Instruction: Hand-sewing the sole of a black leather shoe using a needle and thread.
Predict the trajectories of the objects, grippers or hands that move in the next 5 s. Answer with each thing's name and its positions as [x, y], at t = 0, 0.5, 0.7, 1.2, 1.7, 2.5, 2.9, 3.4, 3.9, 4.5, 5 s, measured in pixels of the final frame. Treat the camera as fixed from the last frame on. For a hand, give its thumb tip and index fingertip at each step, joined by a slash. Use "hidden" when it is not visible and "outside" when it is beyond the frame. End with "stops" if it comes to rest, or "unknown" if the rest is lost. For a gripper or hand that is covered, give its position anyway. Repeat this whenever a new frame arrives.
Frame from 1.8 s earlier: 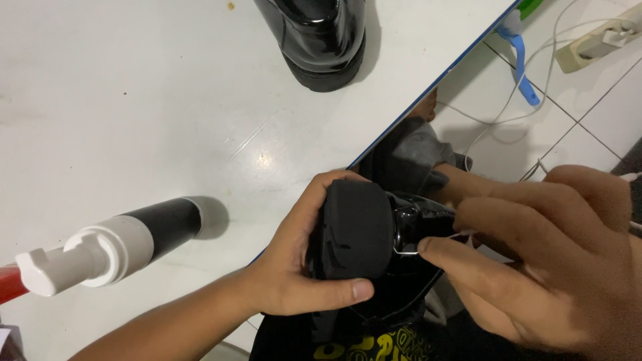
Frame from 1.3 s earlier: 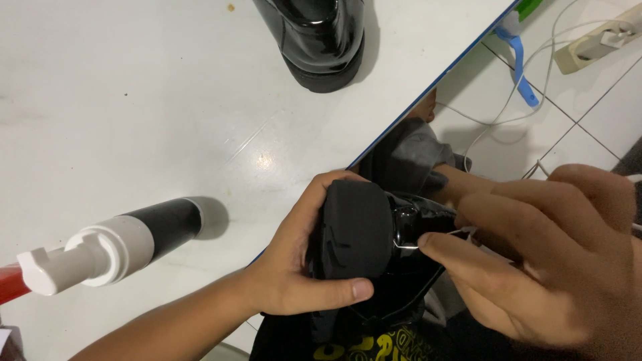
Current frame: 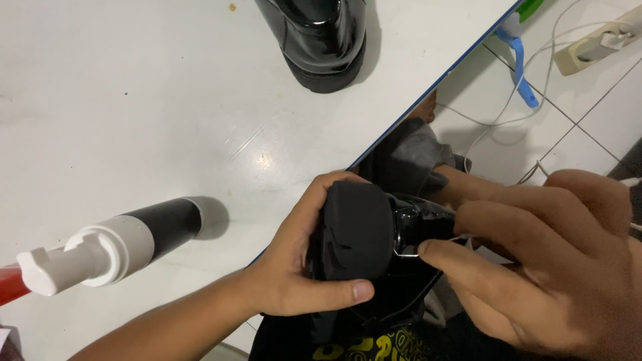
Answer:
hooked metal awl with white handle: [466, 237] [467, 231] [468, 234] [466, 233] [470, 225] [467, 230] [467, 227] [463, 228] [454, 221] [421, 242] [440, 222]
left hand: [361, 288]/[369, 185] [362, 288]/[370, 184] [362, 287]/[370, 184] [363, 285]/[368, 184] [360, 287]/[368, 184] [362, 287]/[370, 184] [363, 287]/[369, 185] [365, 286]/[369, 191] [362, 275]/[371, 190] stops
right hand: [465, 255]/[436, 257] [469, 255]/[438, 248] [470, 257]/[441, 250] [463, 249]/[434, 252] [470, 246]/[446, 243] [461, 248]/[436, 250] [462, 237]/[439, 242] [453, 244]/[434, 247] [447, 240]/[422, 232] [419, 267]/[440, 236] [418, 271]/[452, 218]

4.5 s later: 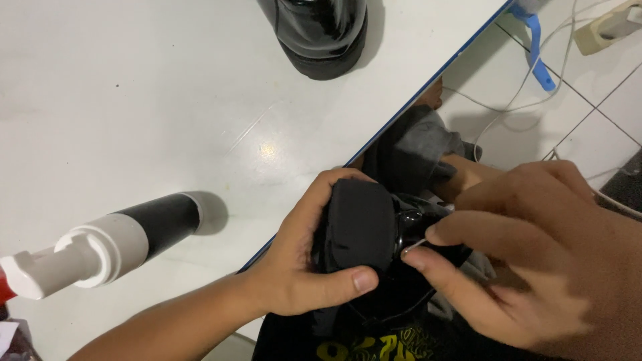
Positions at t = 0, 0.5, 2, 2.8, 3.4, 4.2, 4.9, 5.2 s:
hooked metal awl with white handle: [427, 240] [448, 217] [470, 227] stops
right hand: [425, 265]/[447, 234] [424, 269]/[461, 214] [427, 261]/[422, 245] [427, 264]/[419, 239] [425, 259]/[421, 235] [427, 261]/[425, 237] stops

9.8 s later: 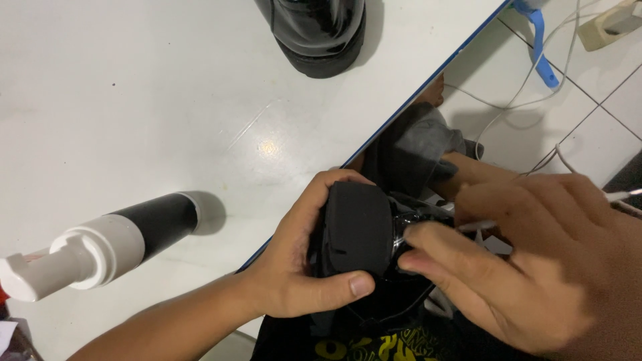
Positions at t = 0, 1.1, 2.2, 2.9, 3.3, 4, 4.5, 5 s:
hooked metal awl with white handle: [470, 227] [469, 227] [470, 223] [476, 227] [472, 244] [470, 237] stops
right hand: [427, 262]/[427, 236] [424, 259]/[427, 234] [422, 261]/[424, 229] [459, 258]/[427, 245] [446, 277]/[431, 276] [447, 271]/[426, 265] [450, 265]/[426, 263] [452, 268]/[431, 262]

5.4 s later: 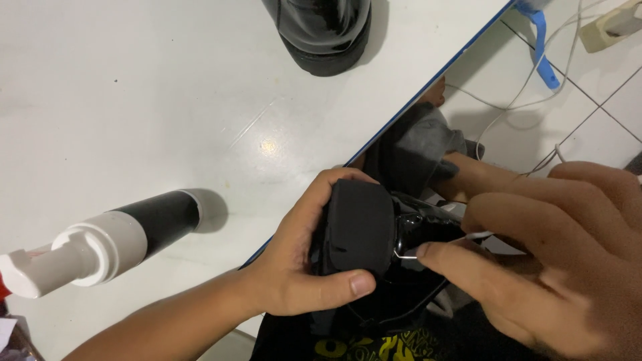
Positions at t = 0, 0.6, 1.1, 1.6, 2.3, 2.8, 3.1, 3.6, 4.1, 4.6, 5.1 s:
hooked metal awl with white handle: [478, 235] [478, 236] [473, 235] [480, 244] [478, 257] [501, 261] [486, 241] [472, 231] stops
right hand: [451, 264]/[433, 261] [461, 272]/[434, 262] [456, 265]/[431, 261] [461, 263]/[438, 267] [463, 262]/[439, 264] [462, 263]/[454, 267] [473, 279]/[452, 265] [465, 258]/[434, 243] [466, 259]/[434, 243] [468, 257]/[434, 241] [462, 252]/[437, 240]

